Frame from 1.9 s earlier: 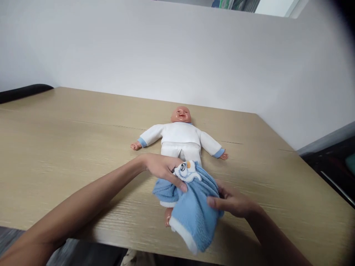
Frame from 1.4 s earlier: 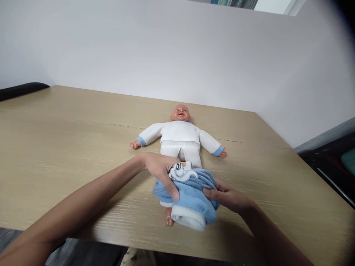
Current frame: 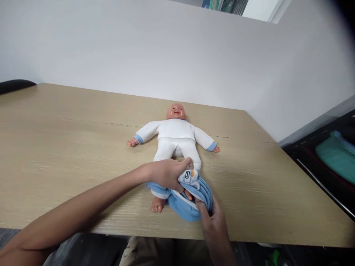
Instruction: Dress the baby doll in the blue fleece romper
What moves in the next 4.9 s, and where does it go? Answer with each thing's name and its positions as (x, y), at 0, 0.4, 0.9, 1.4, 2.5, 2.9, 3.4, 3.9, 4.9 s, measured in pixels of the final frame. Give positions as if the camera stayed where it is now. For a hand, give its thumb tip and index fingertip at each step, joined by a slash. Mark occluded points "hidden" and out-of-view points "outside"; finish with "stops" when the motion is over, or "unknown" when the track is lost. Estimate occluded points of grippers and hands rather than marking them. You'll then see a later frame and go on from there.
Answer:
blue fleece romper: (189, 196) (188, 181) (180, 180) (177, 169) (176, 162) stops
baby doll in white top: (176, 143) (176, 142) (176, 142) (176, 143) (176, 149) stops
left hand: (182, 193)/(191, 172) (180, 187)/(189, 172) (168, 185)/(172, 168) (163, 158)/(160, 154) (164, 136)/(163, 140) (156, 138)/(161, 138) (155, 152)/(161, 145) (158, 140)/(162, 138) (158, 136)/(161, 134)
right hand: (197, 196)/(197, 188) (199, 189)/(203, 175) (199, 188)/(198, 175) (193, 151)/(193, 153) (191, 142)/(190, 147) unknown

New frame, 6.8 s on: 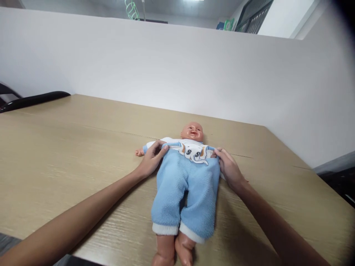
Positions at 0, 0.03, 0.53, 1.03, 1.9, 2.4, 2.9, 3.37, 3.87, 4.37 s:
left hand: (169, 146)/(168, 149) (168, 146)/(168, 148) (166, 148)/(167, 146) (163, 152)/(164, 149) unknown
right hand: (214, 150)/(214, 156) (214, 148)/(214, 155) (167, 145)/(160, 145) (175, 138)/(166, 132) (178, 139)/(181, 144) (184, 137)/(187, 142) (186, 136)/(190, 143) (213, 163)/(216, 157) (232, 168)/(239, 158) (215, 155)/(209, 149)

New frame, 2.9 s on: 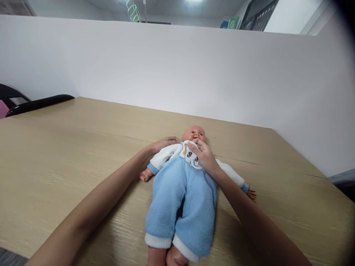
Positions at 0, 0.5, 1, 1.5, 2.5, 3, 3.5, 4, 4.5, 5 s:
blue fleece romper: (184, 191) (184, 195) (185, 195) (185, 197) (182, 196) (181, 197) (181, 196) (181, 197) (182, 194) (182, 198)
left hand: (182, 142)/(180, 143) (193, 147)/(195, 146) (220, 162)/(219, 159) (221, 161)/(219, 158) (213, 154)/(207, 154) (207, 150)/(208, 147) (206, 153)/(206, 148) (209, 153)/(202, 147) (169, 164)/(167, 164) (167, 156)/(165, 161)
right hand: (187, 143)/(192, 149) (217, 172)/(220, 165) (237, 179)/(245, 167) (218, 164)/(212, 157) unknown

